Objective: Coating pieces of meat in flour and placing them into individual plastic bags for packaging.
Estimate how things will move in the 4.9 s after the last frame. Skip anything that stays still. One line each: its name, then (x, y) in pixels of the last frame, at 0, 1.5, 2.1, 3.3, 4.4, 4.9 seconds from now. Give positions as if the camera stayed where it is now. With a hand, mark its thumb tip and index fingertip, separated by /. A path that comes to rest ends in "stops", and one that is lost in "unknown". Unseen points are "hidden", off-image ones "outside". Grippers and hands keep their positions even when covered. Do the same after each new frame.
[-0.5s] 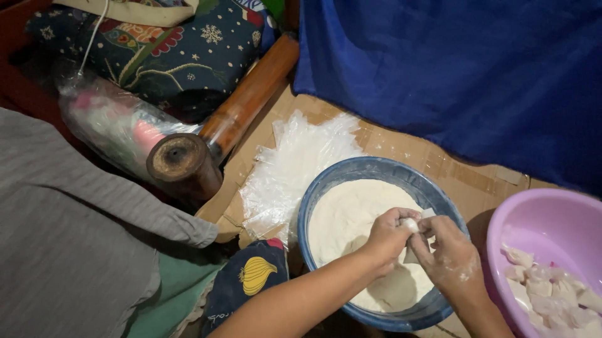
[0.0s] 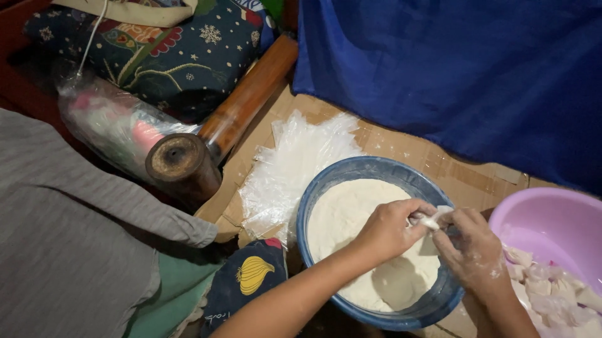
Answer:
small flour-filled plastic bag: (431, 223) (424, 221) (507, 235) (524, 256) (595, 301) (595, 301)
left hand: (424, 227)/(430, 215) (418, 211)/(422, 214) (392, 250)/(391, 243) (345, 213)/(352, 192) (287, 209)/(283, 186) (294, 199)/(294, 199)
right hand: (439, 236)/(441, 225) (440, 229)/(436, 219) (554, 232)/(548, 238) (526, 260)/(539, 259) (426, 278)/(429, 263) (425, 280)/(427, 265)

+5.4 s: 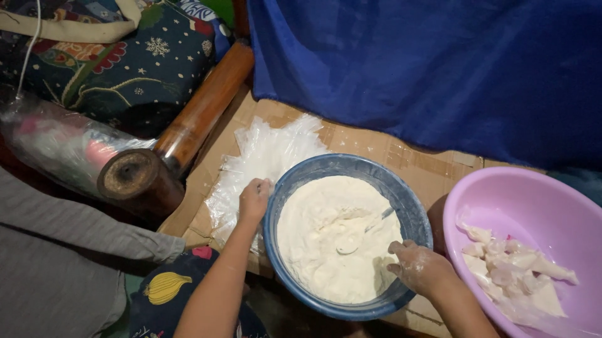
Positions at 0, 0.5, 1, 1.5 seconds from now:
empty clear plastic bag: (264, 188) (357, 200) (357, 232) (389, 208)
left hand: (264, 183)/(265, 185) (371, 224)/(378, 225) (354, 216)/(359, 206) (319, 195)/(321, 181)
right hand: (394, 269)/(395, 254) (415, 217)/(405, 203) (385, 241)/(384, 235) (450, 228)/(443, 223)

